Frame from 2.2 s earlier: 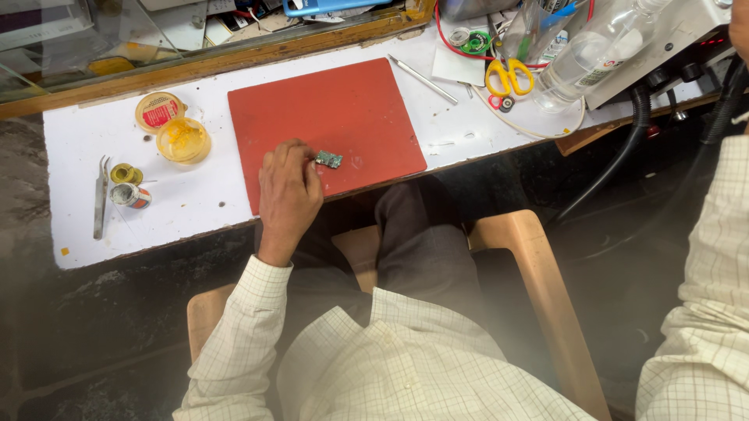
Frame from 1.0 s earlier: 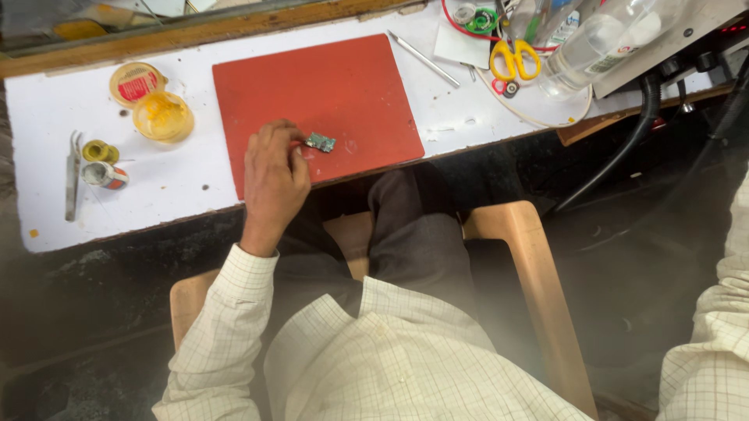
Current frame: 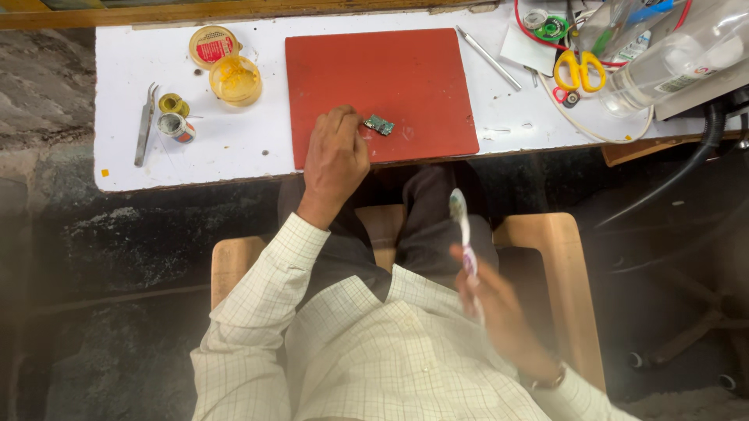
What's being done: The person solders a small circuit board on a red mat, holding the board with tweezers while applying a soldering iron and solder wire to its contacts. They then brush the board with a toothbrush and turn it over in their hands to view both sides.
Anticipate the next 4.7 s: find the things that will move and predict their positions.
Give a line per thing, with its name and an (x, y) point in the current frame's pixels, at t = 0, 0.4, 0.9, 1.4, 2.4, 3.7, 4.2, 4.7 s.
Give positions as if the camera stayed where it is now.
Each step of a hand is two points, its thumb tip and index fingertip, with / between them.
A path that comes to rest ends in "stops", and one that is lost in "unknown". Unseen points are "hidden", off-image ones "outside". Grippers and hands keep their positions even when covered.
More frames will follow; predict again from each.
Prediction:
white and purple toothbrush: (468, 255) (409, 157) (420, 151) (420, 145) (418, 171) (410, 175) (409, 183) (474, 174)
left hand: (355, 131)/(358, 120) (361, 136)/(364, 120) (363, 135)/(368, 118) (361, 137)/(370, 116) (363, 137)/(370, 122) (361, 136)/(370, 122) (361, 137)/(370, 120) (380, 134)/(375, 119)
right hand: (465, 280)/(450, 254) (430, 178)/(417, 150) (434, 171)/(426, 149) (439, 167)/(427, 142) (433, 200)/(425, 169) (421, 206)/(419, 176) (418, 212)/(416, 180) (476, 203)/(478, 177)

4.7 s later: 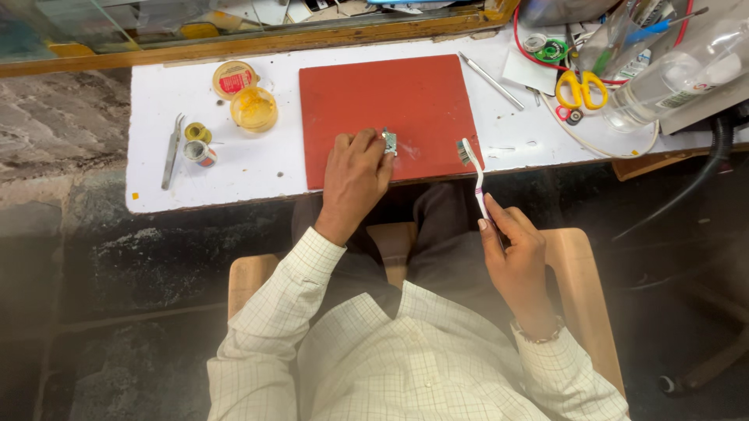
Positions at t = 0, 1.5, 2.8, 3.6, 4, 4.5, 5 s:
small green circuit board: (390, 143) hidden (377, 130) (365, 115) stops
white and purple toothbrush: (480, 193) (461, 187) (408, 158) (416, 168) (428, 132) (403, 112) (390, 130)
left hand: (389, 156)/(383, 143) (407, 148)/(391, 148) (382, 167)/(382, 144) (363, 149)/(354, 142) (392, 150)/(369, 114) (366, 149)/(348, 114) (366, 147)/(361, 119)
right hand: (483, 221)/(484, 195) (466, 214)/(467, 189) (420, 186)/(412, 160) (428, 179)/(417, 163) (417, 159)/(433, 134) (392, 144)/(415, 115) (399, 144)/(396, 120)

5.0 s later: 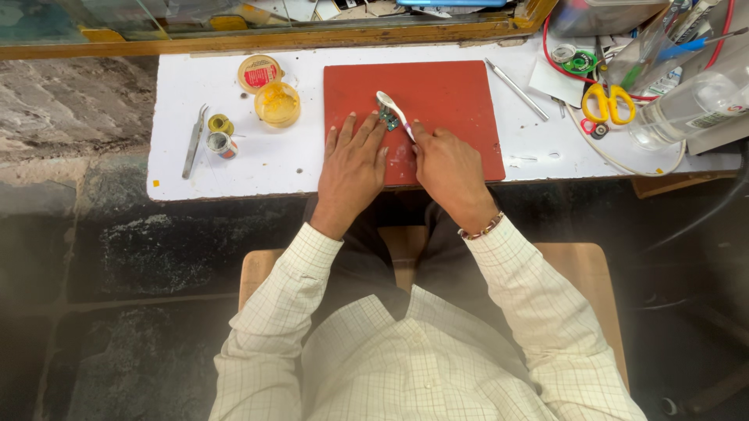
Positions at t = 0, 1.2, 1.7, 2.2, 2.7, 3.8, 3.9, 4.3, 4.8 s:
white and purple toothbrush: (411, 134) (416, 150) (416, 162) (413, 151) (402, 132) (421, 148) (422, 141) (422, 146) (414, 156)
right hand: (419, 149)/(417, 125) (426, 162)/(420, 142) (435, 182)/(430, 153) (429, 168)/(422, 139) (416, 147)/(413, 123) (427, 153)/(417, 130) (436, 158)/(426, 131) (432, 173)/(427, 145) (420, 179)/(418, 149)

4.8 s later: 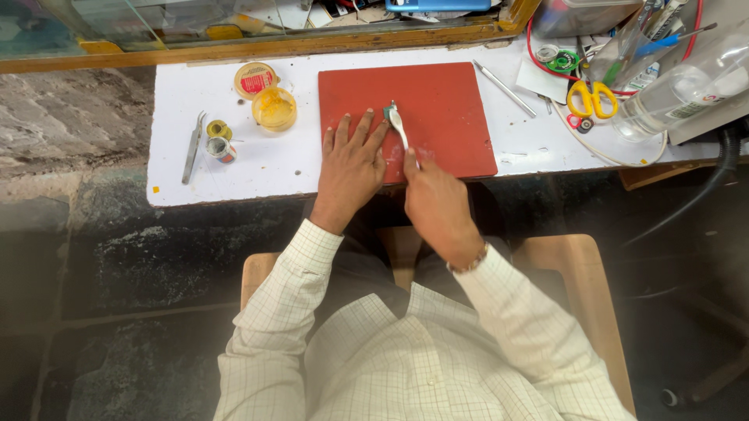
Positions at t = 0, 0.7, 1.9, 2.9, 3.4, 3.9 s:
small green circuit board: (390, 115) (391, 115) (410, 123) (410, 131) stops
white and purple toothbrush: (410, 156) (440, 153) (513, 109) stops
left hand: (379, 151)/(384, 119) (378, 152)/(383, 121) (379, 152)/(380, 121) (388, 153)/(383, 117) (400, 143)/(395, 121) (401, 143)/(397, 123)
right hand: (416, 179)/(413, 149) (451, 167)/(446, 147) (408, 130)/(429, 122) (427, 119)/(430, 122) (428, 136)/(430, 125) (420, 144)/(425, 139)

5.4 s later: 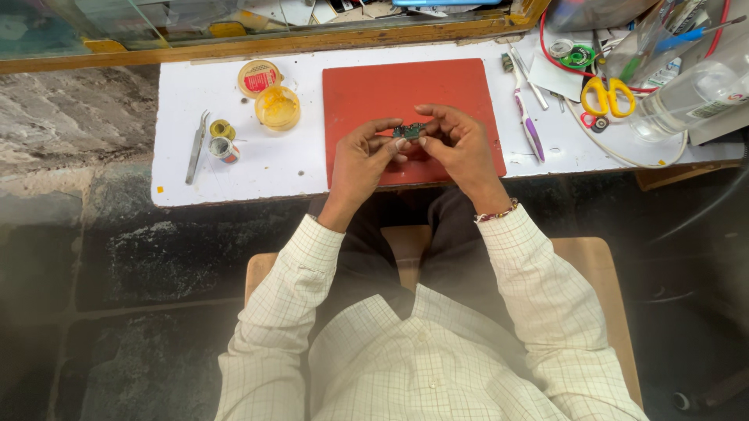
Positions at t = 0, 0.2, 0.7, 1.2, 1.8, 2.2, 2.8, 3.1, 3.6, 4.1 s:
right hand: (423, 139)/(418, 113) (422, 140)/(415, 120) (422, 137)/(419, 128) (432, 139)/(440, 110) (418, 145)/(419, 124) (418, 138)/(418, 127) (412, 143)/(413, 129) (424, 140)/(415, 124) (428, 132)/(422, 123) (426, 135)/(423, 127)

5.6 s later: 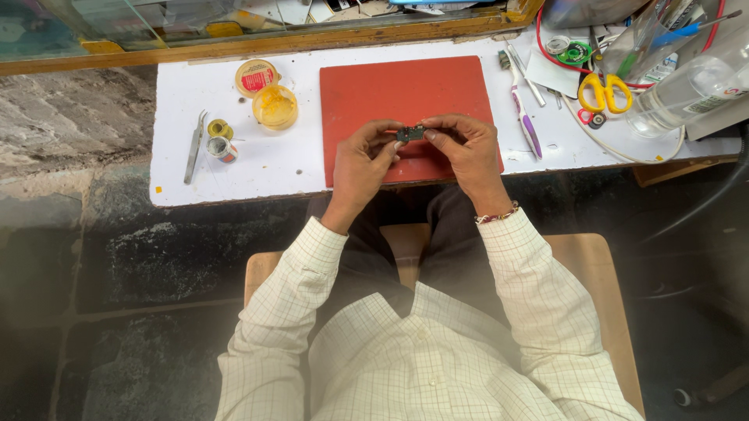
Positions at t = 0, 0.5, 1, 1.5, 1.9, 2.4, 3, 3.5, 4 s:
right hand: (429, 133)/(427, 121) (430, 131)/(428, 118) (430, 129)/(425, 118) (431, 129)/(421, 119) (432, 129)/(423, 119) (429, 130)/(423, 121) (429, 134)/(425, 124) (418, 149)/(416, 141) (417, 150)/(414, 145)

